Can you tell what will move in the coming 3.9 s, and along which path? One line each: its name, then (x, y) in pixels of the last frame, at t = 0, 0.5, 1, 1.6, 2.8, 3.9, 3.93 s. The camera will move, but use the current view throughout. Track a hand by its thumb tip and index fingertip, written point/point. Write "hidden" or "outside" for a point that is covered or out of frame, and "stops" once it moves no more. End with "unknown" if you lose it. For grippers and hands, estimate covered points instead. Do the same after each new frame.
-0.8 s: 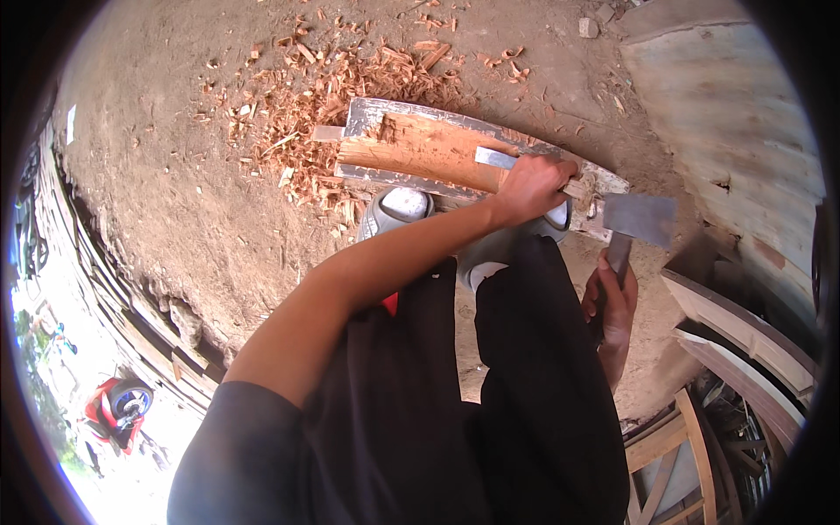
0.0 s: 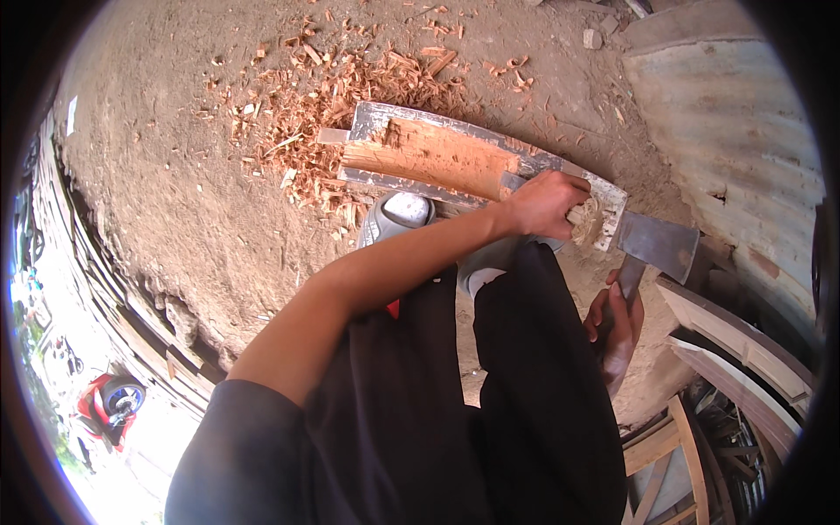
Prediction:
steel hatchet with dark handle: (637, 261) (621, 261) (640, 271) (674, 276) (647, 270) (616, 252) (615, 251)
right hand: (619, 283)/(611, 278) (602, 284)/(602, 277) (599, 288)/(602, 278) (639, 283)/(638, 271) (612, 273)/(610, 264) (608, 273)/(603, 267) (596, 270)/(591, 266)

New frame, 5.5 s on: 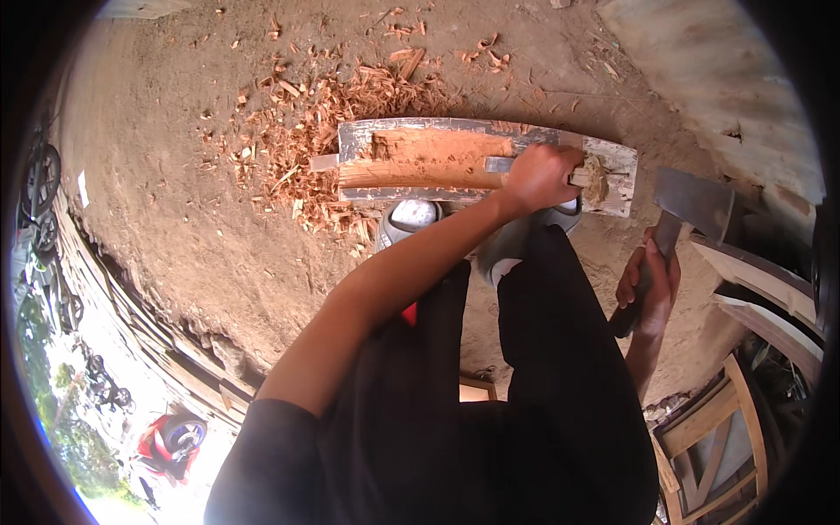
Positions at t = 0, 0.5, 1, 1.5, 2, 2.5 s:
steel hatchet with dark handle: (672, 224) (631, 217) (633, 216) (656, 221) (663, 228) (574, 190)
chisel with frayed wooden handle: (543, 172) (541, 171) (540, 173) (541, 171) (527, 170) (515, 191)
left hand: (575, 184)/(571, 168) (570, 185)/(571, 167) (569, 185)/(572, 171) (570, 187)/(573, 171) (559, 185)/(563, 168) (543, 205)/(546, 187)
right hand: (648, 238)/(640, 231) (612, 237)/(609, 233) (617, 243)/(613, 241) (638, 242)/(632, 236) (641, 249)/(632, 242) (571, 216)/(553, 220)

